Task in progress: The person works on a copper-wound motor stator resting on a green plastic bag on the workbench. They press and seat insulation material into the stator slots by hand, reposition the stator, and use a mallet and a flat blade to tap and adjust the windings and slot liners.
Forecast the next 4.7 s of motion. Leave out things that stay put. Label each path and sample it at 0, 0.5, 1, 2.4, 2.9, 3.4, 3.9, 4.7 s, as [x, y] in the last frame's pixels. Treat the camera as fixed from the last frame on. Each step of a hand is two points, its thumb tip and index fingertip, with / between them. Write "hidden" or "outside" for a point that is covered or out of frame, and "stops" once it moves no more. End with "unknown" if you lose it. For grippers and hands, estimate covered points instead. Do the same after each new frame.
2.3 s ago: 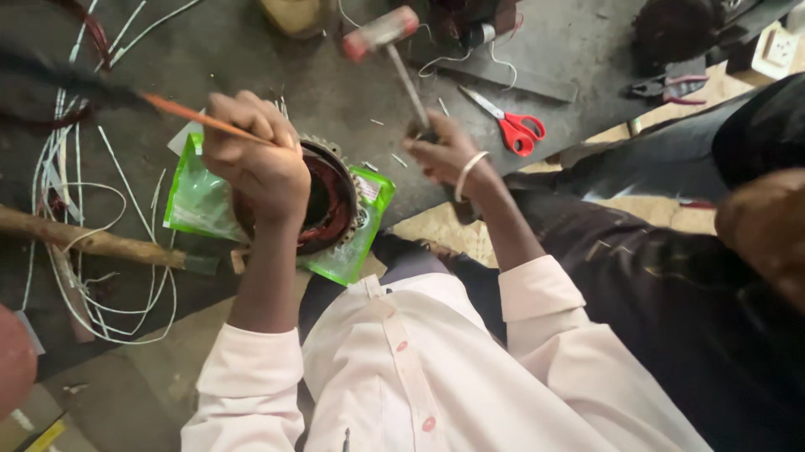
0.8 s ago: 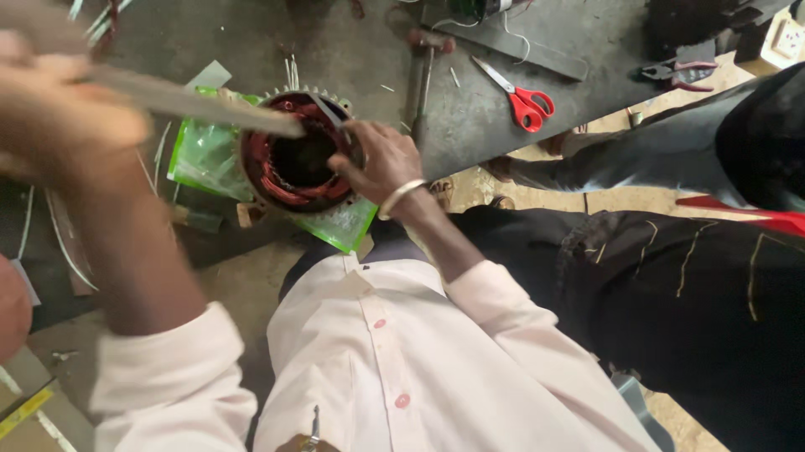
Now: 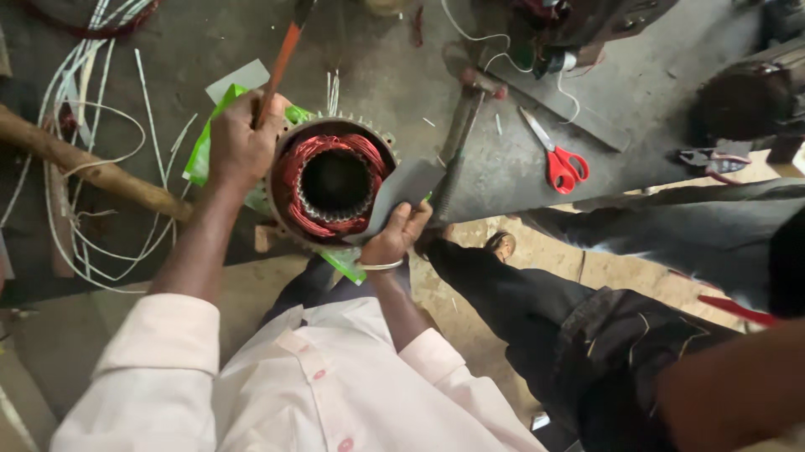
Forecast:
copper-wound motor stator: [335, 183] [331, 178] [332, 174] [330, 175] [328, 171] [328, 173] [327, 169] [333, 171]
orange and black flat saw blade: [282, 63] [201, 215] [119, 320] [71, 390] [67, 388] [22, 331] [6, 370] [30, 328]
dark grey insulation sheet: [402, 195] [365, 80] [301, 136] [315, 121] [341, 131] [340, 123] [325, 121] [357, 115]
left hand: [273, 102]/[276, 107] [206, 243]/[210, 228] [130, 310]/[160, 291] [17, 432]/[79, 341] outside/[53, 325] outside/[59, 239] outside/[7, 273] outside/[18, 296]
right hand: [407, 201]/[409, 191] [387, 88]/[395, 79] [345, 127]/[350, 116] [347, 115]/[347, 101] [378, 139]/[382, 132] [369, 131]/[371, 126] [371, 111]/[368, 108] [374, 127]/[380, 109]

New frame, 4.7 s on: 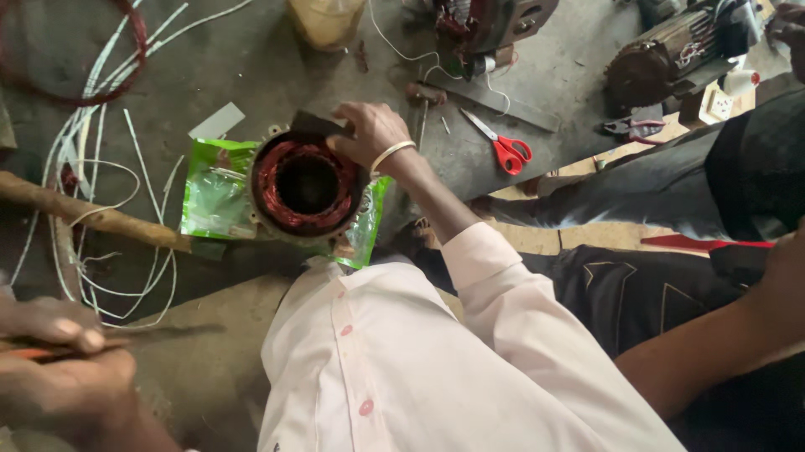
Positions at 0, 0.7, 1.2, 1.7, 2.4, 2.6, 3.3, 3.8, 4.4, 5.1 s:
red-tipped mallet: [421, 126] [421, 126] [417, 134] [434, 146] [370, 164] [444, 114] [368, 220] [374, 149] [407, 99] [417, 110]
orange and black flat saw blade: [63, 349] [168, 199] [267, 57] [292, 50] [244, 96] [245, 132] [246, 137] [289, 52] [176, 95] [213, 115]
left hand: [39, 359]/[48, 326] [241, 41]/[239, 31] [308, 77]/[300, 72] [347, 83]/[326, 97] [314, 98]/[300, 106] [307, 121]/[296, 129] [303, 152]/[299, 149] [331, 75]/[318, 84] [232, 71]/[230, 101] [272, 96]/[274, 102]
right hand: [337, 142]/[339, 127] [377, 168]/[379, 148] [403, 169]/[419, 143] [435, 141]/[425, 152] [410, 155]/[404, 166] [413, 156]/[415, 153] [374, 242]/[383, 233] [346, 190]/[366, 176] [395, 122]/[404, 129] [404, 132]/[401, 141]

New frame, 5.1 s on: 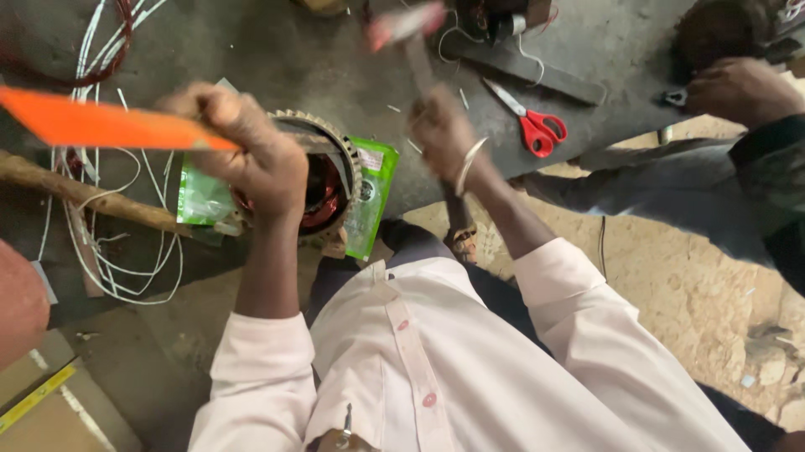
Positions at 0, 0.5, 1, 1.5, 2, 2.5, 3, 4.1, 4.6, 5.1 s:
copper-wound motor stator: [308, 180] [308, 180] [308, 180] [293, 174] [295, 172] [295, 172] [290, 175] [299, 170] [266, 192] [235, 212]
red-tipped mallet: [425, 85] [398, 136] [401, 193] [442, 145] [434, 144] [437, 137] stops
orange and black flat saw blade: [138, 129] [236, 98] [272, 149] [40, 210] [163, 183] [120, 186] [88, 249] stops
dark grey insulation sheet: [314, 136] [321, 138] [327, 141] [332, 143] [370, 73] stops
red-handled pliers: [677, 97] [677, 97] [677, 97] [677, 97] [677, 97] [677, 97] [677, 97] [677, 97] [677, 97] [744, 93]
left hand: [220, 94]/[232, 98] [286, 79]/[290, 83] [331, 91]/[342, 76] [24, 197]/[16, 184] [185, 194]/[168, 183] [192, 170]/[169, 152] [293, 194]/[283, 193] [277, 213]/[272, 205] unknown
right hand: [411, 111]/[408, 119] [402, 170]/[409, 161] [384, 195]/[394, 195] [344, 176]/[359, 141] [407, 113]/[427, 84] [415, 192]/[415, 172] [282, 181]/[275, 164] [415, 241]/[423, 216] [636, 156]/[668, 133] [731, 108]/[763, 84]

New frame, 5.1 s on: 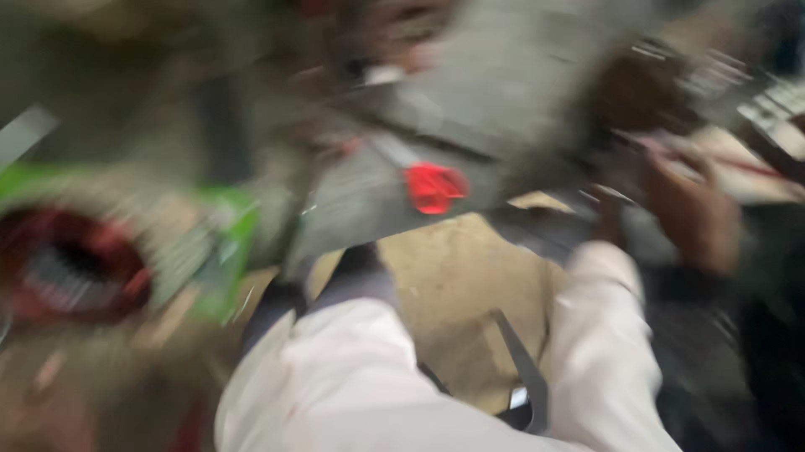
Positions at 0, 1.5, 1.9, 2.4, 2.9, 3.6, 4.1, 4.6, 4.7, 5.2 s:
copper-wound motor stator: [73, 264] [162, 214] [155, 214] [151, 214] [146, 214] [151, 207] [163, 201] stops
red-handled pliers: [660, 153] [255, 296] [232, 293] [236, 295] [251, 272] [233, 238] [230, 283] [170, 189] [160, 190] [187, 175]
left hand: [64, 349]/[35, 344] [99, 260]/[94, 263] [92, 266]/[88, 264] [105, 270]/[102, 261] [97, 270]/[97, 264] [86, 254]/[93, 246] [106, 248]/[103, 240] [102, 251]/[90, 240] [102, 254]/[87, 242] [106, 247]/[91, 242]
right hand: [649, 164]/[681, 144] [256, 323]/[267, 305] [232, 328]/[247, 301] [232, 334]/[248, 310] [246, 311]/[267, 304] [250, 278]/[235, 275] [231, 321]/[214, 308] [141, 233]/[162, 210] [127, 236]/[147, 212] [155, 229]/[175, 214]

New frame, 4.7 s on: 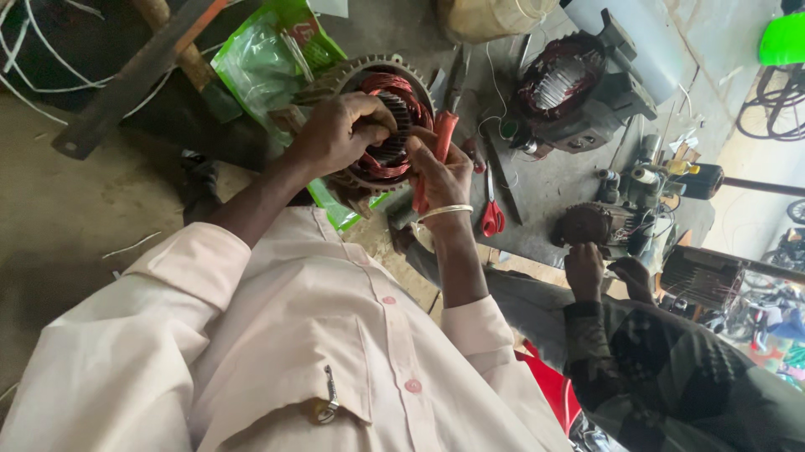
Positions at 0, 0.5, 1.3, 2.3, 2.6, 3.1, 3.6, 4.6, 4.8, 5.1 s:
red-handled pliers: [444, 129] [443, 129] [470, 139] [475, 200] stops
left hand: [385, 137]/[389, 124] [383, 134]/[387, 126] [374, 128]/[386, 112] [346, 121]/[339, 116] [310, 126]/[302, 117] [336, 111]/[346, 91] [311, 151]/[319, 137] [308, 137]/[323, 121] [354, 126]/[362, 103] [338, 147]/[342, 146]
right hand: [416, 140]/[412, 132] [404, 145]/[409, 143] [443, 152]/[449, 148] [361, 131]/[363, 119] [336, 138]/[342, 121] [336, 126]/[329, 134] [324, 101]/[305, 129] [363, 110]/[365, 88] [340, 142]/[342, 143] [351, 118]/[354, 104]

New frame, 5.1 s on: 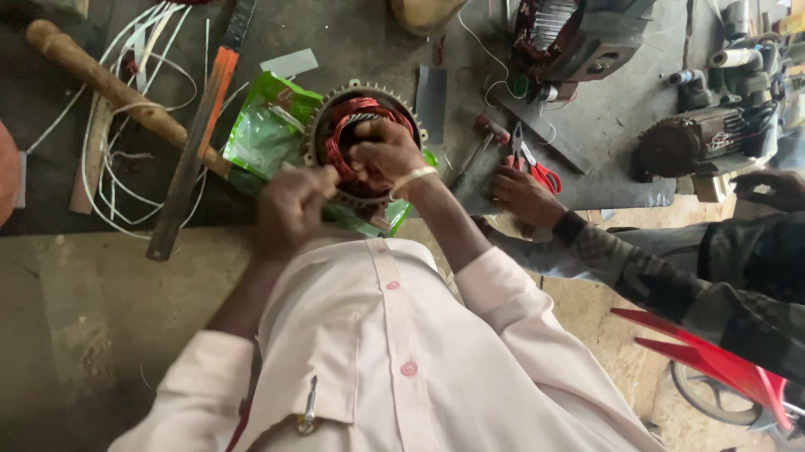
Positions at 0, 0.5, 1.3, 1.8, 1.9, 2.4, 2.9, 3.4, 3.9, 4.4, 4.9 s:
left hand: [332, 176]/[336, 174] [331, 150]/[330, 136] [328, 153]/[329, 151] [330, 186]/[335, 173] [332, 191]/[335, 180] [358, 189]/[367, 181] [353, 194]/[356, 188] [359, 188]/[362, 180] [376, 183]/[375, 179] stops
right hand: [341, 147]/[341, 133] [347, 183]/[349, 159] [336, 175]/[333, 189] [366, 122]/[350, 128] [366, 166]/[360, 150] [375, 211]/[372, 209] [366, 194]/[368, 182] [374, 182]/[372, 167] [419, 185]/[426, 181] [395, 164]/[399, 165] [412, 206]/[413, 212]

